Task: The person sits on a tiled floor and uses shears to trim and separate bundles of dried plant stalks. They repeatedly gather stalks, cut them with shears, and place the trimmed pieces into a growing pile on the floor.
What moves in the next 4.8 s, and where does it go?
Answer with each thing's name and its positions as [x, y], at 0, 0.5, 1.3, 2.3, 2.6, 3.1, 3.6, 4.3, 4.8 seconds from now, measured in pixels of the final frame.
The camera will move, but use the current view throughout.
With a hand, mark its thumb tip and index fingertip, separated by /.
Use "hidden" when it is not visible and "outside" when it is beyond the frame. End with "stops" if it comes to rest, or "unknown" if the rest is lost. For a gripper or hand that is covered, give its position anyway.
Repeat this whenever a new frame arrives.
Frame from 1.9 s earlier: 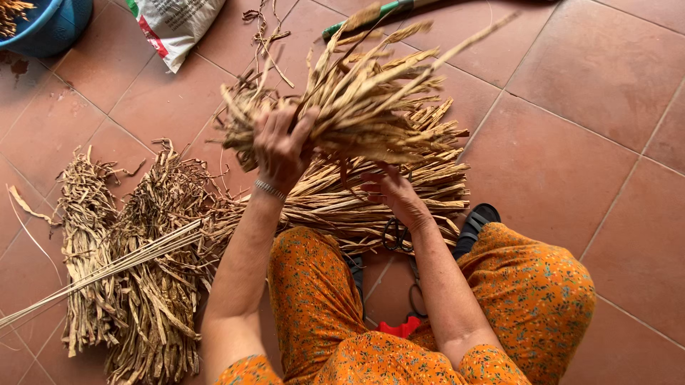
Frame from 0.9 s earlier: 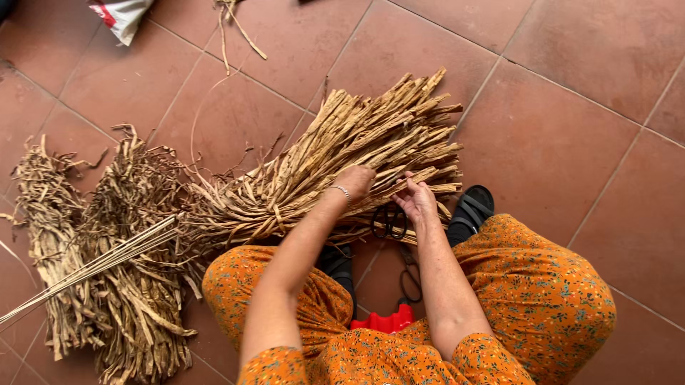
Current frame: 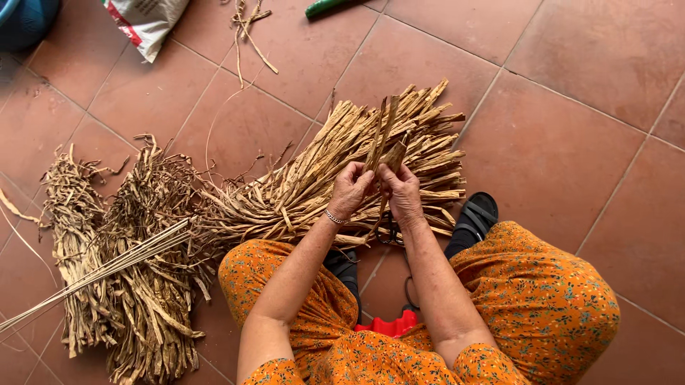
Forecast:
small bunch of dried stalks: [380, 171] [383, 172] [421, 211] [417, 215] [427, 227] [419, 221] [415, 216] [418, 209] [408, 206]
left hand: [374, 167]/[375, 164] [370, 190]/[372, 189] [397, 189]/[395, 187] [393, 202]/[391, 203] [388, 223]/[382, 210] [385, 210]/[382, 206] [410, 189]/[404, 185] [393, 185]/[392, 186] [390, 196]/[391, 192]
right hand: [381, 158]/[381, 156] [389, 152]/[385, 151] [438, 172]/[426, 174] [448, 170]/[433, 170] [448, 180]/[436, 188] [432, 178]/[424, 180] [438, 172]/[428, 175] [433, 164]/[425, 164] [427, 165]/[417, 162]

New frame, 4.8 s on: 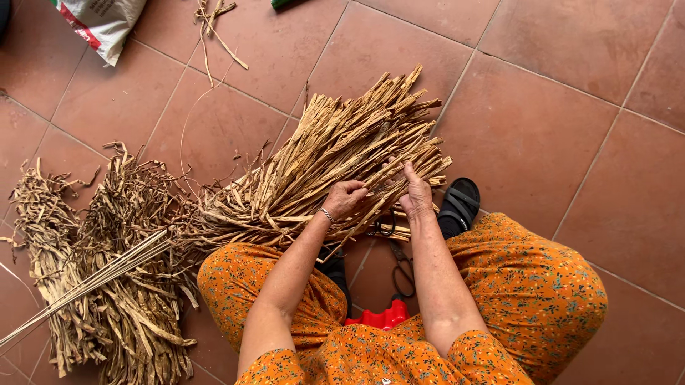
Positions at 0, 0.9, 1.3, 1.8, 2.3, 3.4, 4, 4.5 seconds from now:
small bunch of dried stalks: [392, 196] [395, 206] [386, 200] [382, 198] [395, 211] [397, 169] [403, 159] [413, 157]
left hand: [373, 187]/[374, 183] [357, 168]/[356, 167] [364, 178]/[367, 176] [378, 187]/[382, 190] [360, 179]/[354, 168] [320, 225]/[312, 196] [288, 200]/[286, 203] [292, 199]/[289, 211]
right hand: [407, 154]/[397, 152] [414, 155]/[402, 162] [408, 146]/[397, 146] [396, 153]/[385, 149] [422, 157]/[415, 178] [440, 125]/[432, 132] [466, 105]/[457, 113] [473, 108]/[461, 111]

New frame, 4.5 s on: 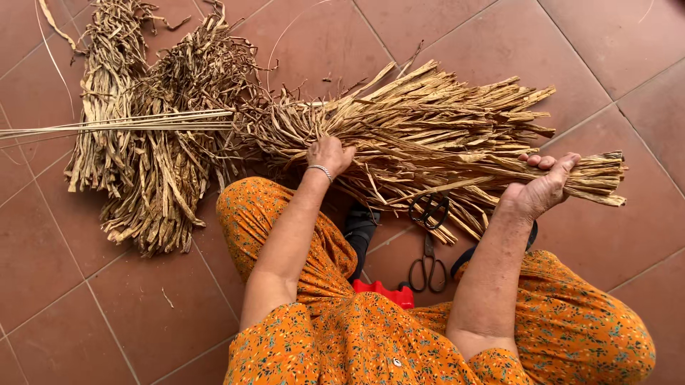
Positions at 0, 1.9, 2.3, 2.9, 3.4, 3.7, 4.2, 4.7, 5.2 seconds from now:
small bunch of dried stalks: [487, 171] outside outside [429, 191] [439, 169] [450, 171] [463, 83] [422, 80] [378, 97]
left hand: [349, 148]/[339, 157] [347, 175]/[329, 127] [432, 158]/[434, 169] [459, 113]/[465, 117] [475, 129]/[485, 124] [491, 154]/[503, 147] [492, 98]/[506, 90] [433, 103]/[443, 90] [401, 114]/[399, 114]
right hand: [579, 157]/[564, 154] outside outside [379, 264]/[378, 259] [377, 243]/[379, 239] [373, 230]/[374, 226] [369, 201]/[380, 183] [544, 139]/[528, 142] [551, 178]/[532, 177]

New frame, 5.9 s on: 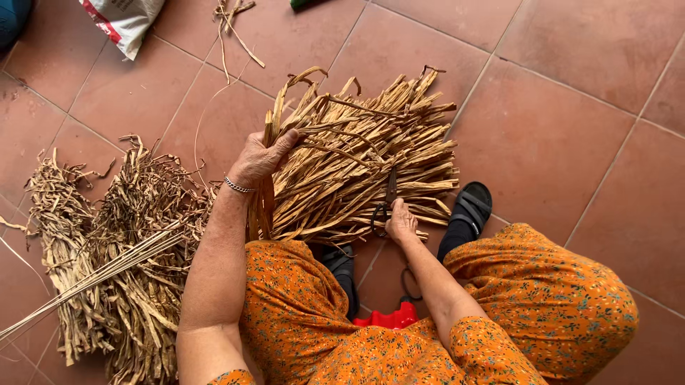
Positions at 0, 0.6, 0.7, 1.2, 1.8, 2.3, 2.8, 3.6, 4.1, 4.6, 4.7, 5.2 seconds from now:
small bunch of dried stalks: [278, 139] [277, 126] [280, 120] [331, 97] [350, 91] [322, 81] [308, 97] [314, 86] [327, 94] [352, 87] [354, 83] [360, 98]
large black shears: [390, 203] [414, 200] [426, 193] [479, 156] [500, 157] [467, 181] [440, 176] [415, 184] [422, 176] [442, 177] [441, 176] [429, 165]
left hand: [294, 132]/[298, 140] [294, 114]/[299, 128] [299, 109]/[301, 124] [348, 96]/[348, 103] [368, 88]/[368, 92] [334, 68]/[336, 85] [317, 94]/[324, 107] [317, 75]/[323, 93] [333, 86]/[344, 106] [358, 79]/[369, 99] [361, 75]/[371, 96] [364, 85]/[371, 105]
right hand: [381, 216]/[392, 197] [406, 184]/[410, 187] [425, 179]/[413, 179] [471, 153]/[445, 154] [481, 152]/[456, 169] [457, 164]/[428, 160] [445, 156]/[401, 160] [406, 163]/[382, 173] [393, 168]/[416, 162] [416, 155]/[422, 172] [419, 155]/[410, 170] [435, 143]/[385, 151]

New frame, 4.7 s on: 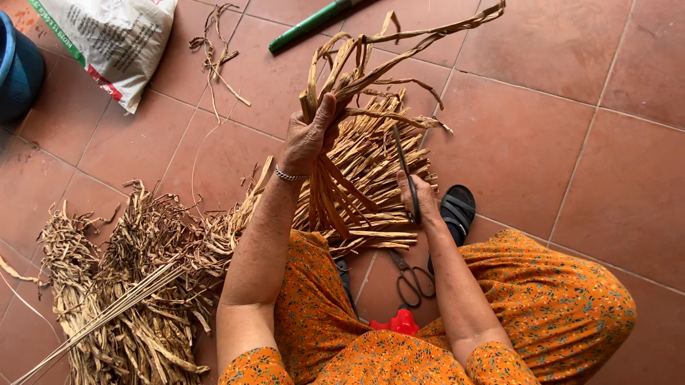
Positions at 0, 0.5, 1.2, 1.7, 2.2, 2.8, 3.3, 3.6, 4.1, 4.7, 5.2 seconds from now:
small bunch of dried stalks: [323, 107] [330, 119] [291, 119] [284, 132] [274, 146] [264, 176] [241, 198] [243, 202] [225, 194] [223, 189] [218, 188]
large black shears: [409, 179] [384, 165] [384, 174] [399, 176] [406, 169] [416, 168] [399, 178] [423, 175] [390, 193] [382, 198] [378, 197]
left hand: [327, 99]/[342, 117] [331, 108]/[342, 125] [286, 110]/[311, 117] [284, 126]/[299, 137] [275, 140]/[287, 150] [278, 189]/[284, 182] [280, 194]/[284, 195] [274, 191]/[279, 194] [254, 172]/[258, 164] [248, 172]/[254, 157] [241, 167]/[240, 153]
right hand: [399, 166]/[395, 182] [408, 152]/[365, 166] [399, 160]/[365, 173] [406, 160]/[382, 174] [434, 158]/[388, 167] [426, 157]/[397, 167] [404, 172]/[392, 184] [428, 168]/[408, 179] [399, 180]/[377, 194] [386, 189]/[374, 204] [382, 189]/[367, 203]

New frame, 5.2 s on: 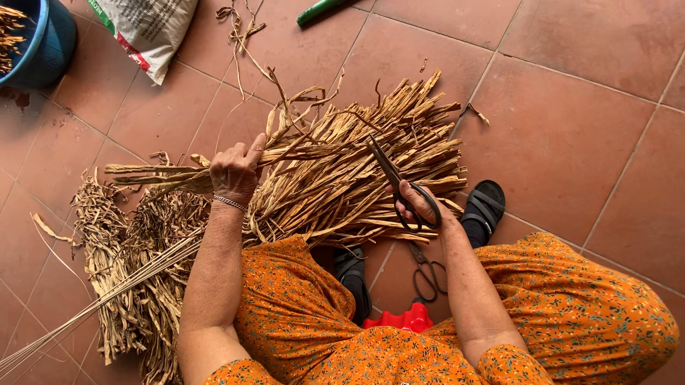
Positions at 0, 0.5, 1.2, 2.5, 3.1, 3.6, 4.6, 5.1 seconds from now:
small bunch of dried stalks: [240, 167] [243, 170] [250, 173] [266, 183] [264, 181] [266, 173] [273, 151] [302, 168]
large black shears: [400, 186] [402, 176] [411, 166] [394, 171] [390, 167] [421, 152] [396, 193] [399, 203]
left hand: [263, 147]/[262, 132] [271, 154]/[269, 138] [270, 162]/[272, 144] [302, 175]/[320, 166] [282, 165]/[296, 152] [283, 161]/[278, 148] [281, 145]/[290, 160] [312, 167]/[316, 177]
right hand: [406, 178]/[388, 191] [417, 163]/[386, 177] [418, 155]/[400, 178] [384, 175]/[390, 159] [386, 171]/[384, 163] [418, 150]/[410, 159] [390, 202]/[401, 198] [393, 139]/[390, 141]

